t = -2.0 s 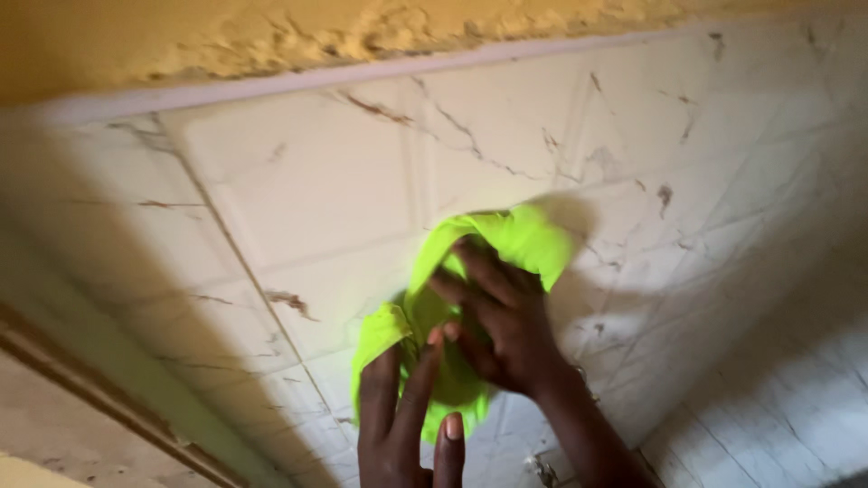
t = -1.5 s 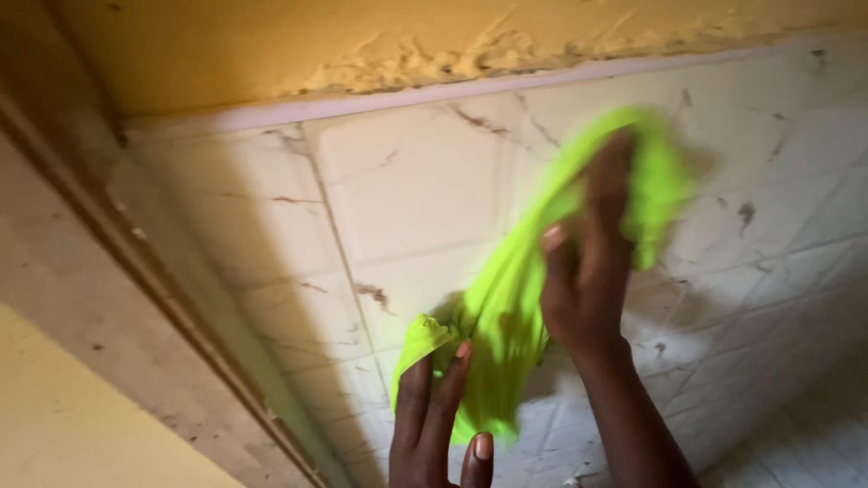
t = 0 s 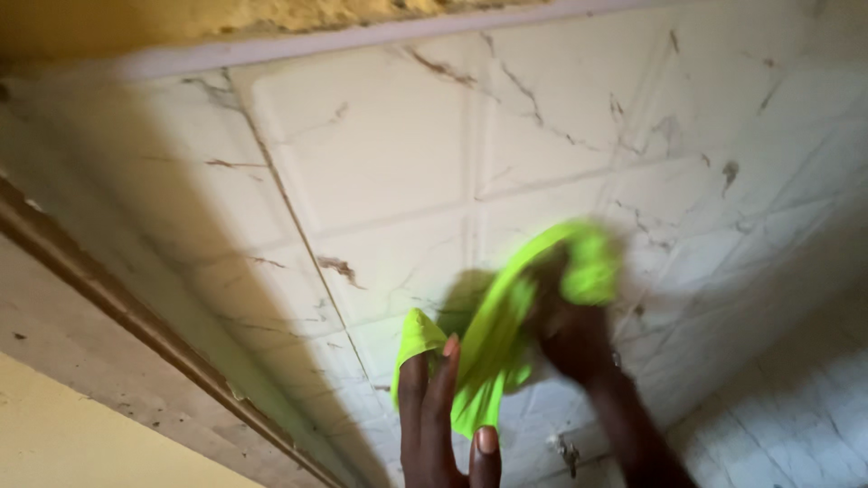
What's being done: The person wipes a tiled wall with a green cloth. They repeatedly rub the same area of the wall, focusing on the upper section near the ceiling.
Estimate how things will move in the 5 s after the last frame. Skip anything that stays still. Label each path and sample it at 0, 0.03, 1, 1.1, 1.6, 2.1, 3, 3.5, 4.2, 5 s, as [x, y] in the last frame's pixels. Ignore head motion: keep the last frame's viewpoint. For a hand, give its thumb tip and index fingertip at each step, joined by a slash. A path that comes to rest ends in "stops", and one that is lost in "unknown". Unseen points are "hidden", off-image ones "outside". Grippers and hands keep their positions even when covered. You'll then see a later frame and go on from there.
bright green cloth: [499, 319] [522, 305] [478, 176] [416, 234] [418, 245] [530, 322] [421, 175] [402, 372] [524, 366] [494, 411]
left hand: [485, 413]/[450, 345] [487, 413]/[453, 345] [473, 410]/[429, 338] [453, 415]/[404, 348] [400, 444]/[325, 399] [497, 424]/[457, 354] [467, 422]/[385, 370] [381, 442]/[309, 405] [546, 429]/[515, 389] [479, 402]/[495, 394]
right hand: [522, 302]/[531, 252] [544, 288]/[562, 240] [441, 250]/[431, 166] [405, 261]/[388, 195] [415, 232]/[435, 140] [592, 254]/[645, 211] [366, 262]/[321, 172] [439, 328]/[381, 306] [523, 331]/[507, 270] [511, 461]/[498, 427]

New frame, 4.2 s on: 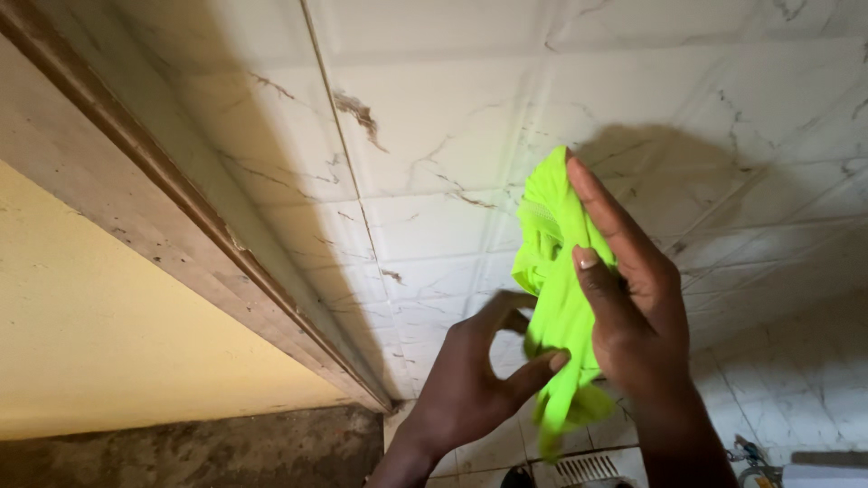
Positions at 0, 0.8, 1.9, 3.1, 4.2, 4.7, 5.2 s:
bright green cloth: [560, 291] [505, 326] [676, 219] outside [683, 229] [722, 159] [824, 55]
left hand: [559, 362]/[537, 312] [495, 313]/[515, 311] [646, 333]/[627, 279] [393, 247]/[394, 190] [443, 272]/[451, 233] [493, 248]/[494, 184] [485, 256]/[458, 142]
right hand: [578, 250]/[583, 170] [506, 377]/[502, 343] [816, 330]/[771, 178] outside [704, 208]/[754, 164] [793, 153]/[798, 73] outside

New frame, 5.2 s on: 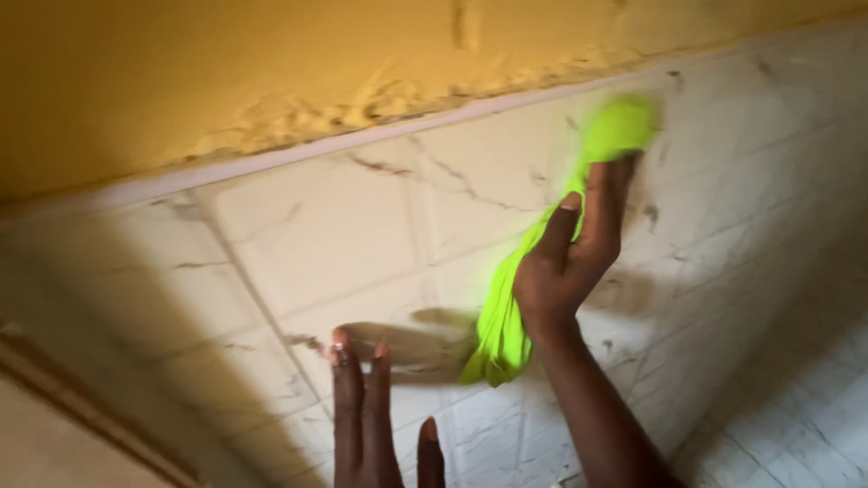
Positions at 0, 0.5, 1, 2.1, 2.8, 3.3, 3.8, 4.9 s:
bright green cloth: [542, 244] [352, 350] [459, 320] [591, 283] [411, 259] [433, 388] [537, 447] [615, 459]
left hand: [427, 415]/[378, 348] [390, 436]/[305, 387] [368, 439]/[296, 402] [460, 414]/[422, 358] [402, 450]/[370, 400] [405, 464]/[411, 436] [488, 438]/[491, 431] [592, 460]/[572, 413]
right hand: [557, 203]/[562, 165] [361, 314]/[316, 285] [449, 307]/[432, 266] [608, 243]/[634, 200] [414, 229]/[375, 199] [439, 390]/[417, 383] [562, 400]/[561, 354] [622, 431]/[614, 415]

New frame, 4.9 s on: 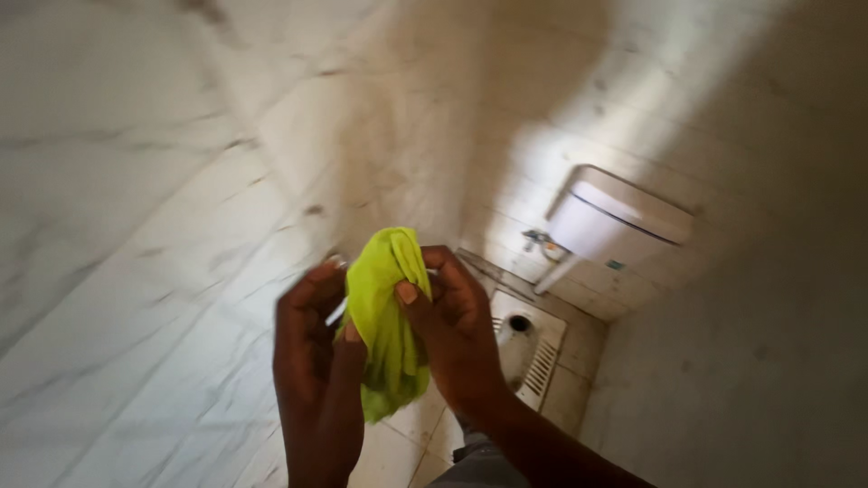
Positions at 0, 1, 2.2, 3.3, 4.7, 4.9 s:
bright green cloth: [387, 323] [420, 308] [245, 72] [266, 118] [317, 72] [205, 54]
left hand: [354, 330]/[332, 272] [353, 318]/[360, 305] [188, 324]/[153, 276] [235, 295]/[188, 234] [266, 275]/[235, 207] [250, 275]/[215, 211]
right hand: [400, 286]/[394, 266] [458, 311]/[439, 264] [146, 175]/[125, 116] [241, 149]/[247, 85] [216, 98]/[251, 3] [173, 107]/outside

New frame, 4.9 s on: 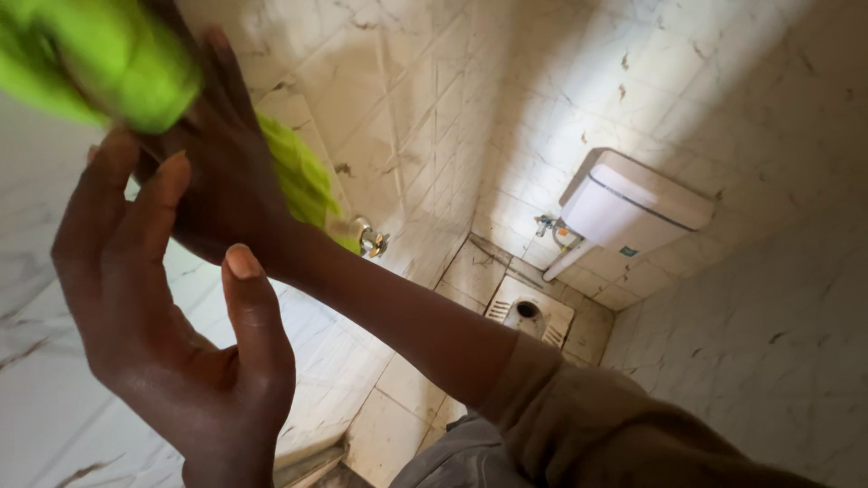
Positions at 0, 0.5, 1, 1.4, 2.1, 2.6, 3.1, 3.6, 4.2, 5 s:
bright green cloth: [149, 88] [151, 126] [228, 56] [252, 89] [234, 220] [24, 217] hidden hidden outside hidden
left hand: [233, 252]/[188, 201] [242, 249]/[199, 194] [241, 256]/[197, 208] [255, 245]/[216, 196] [165, 249]/[143, 251] outside unknown
right hand: [133, 143]/[109, 39] [182, 168]/[149, 102] [194, 84]/[154, 15] [248, 127]/[219, 63] [242, 172]/[258, 162] [104, 204]/[131, 111] unknown

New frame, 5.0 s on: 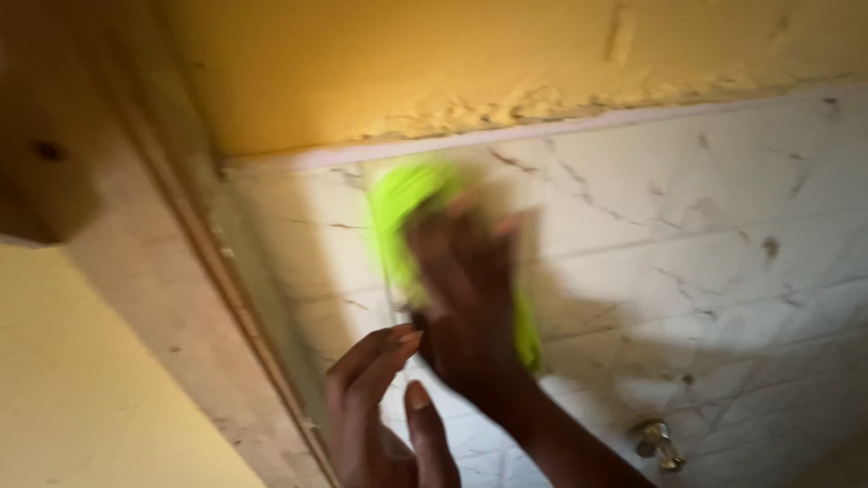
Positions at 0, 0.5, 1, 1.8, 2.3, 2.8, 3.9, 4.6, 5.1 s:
bright green cloth: [427, 230] [767, 269] [745, 217] [671, 302] [480, 355] [453, 315] [541, 249] [540, 244] [628, 290]
left hand: [409, 374]/[407, 340] [490, 382]/[494, 351] [456, 379]/[451, 353] [453, 377]/[440, 335] [431, 389]/[419, 352] [479, 384]/[457, 338] [559, 275]/[526, 221] [570, 270]/[559, 226] [636, 339]/[647, 290]
right hand: [407, 292]/[415, 231] [756, 265]/[843, 234] [769, 200]/[834, 157] [676, 306]/[723, 272] [456, 390]/[484, 351] [485, 380]/[461, 317] [736, 349]/[783, 305] [780, 366]/[835, 330] [804, 363]/[854, 332]

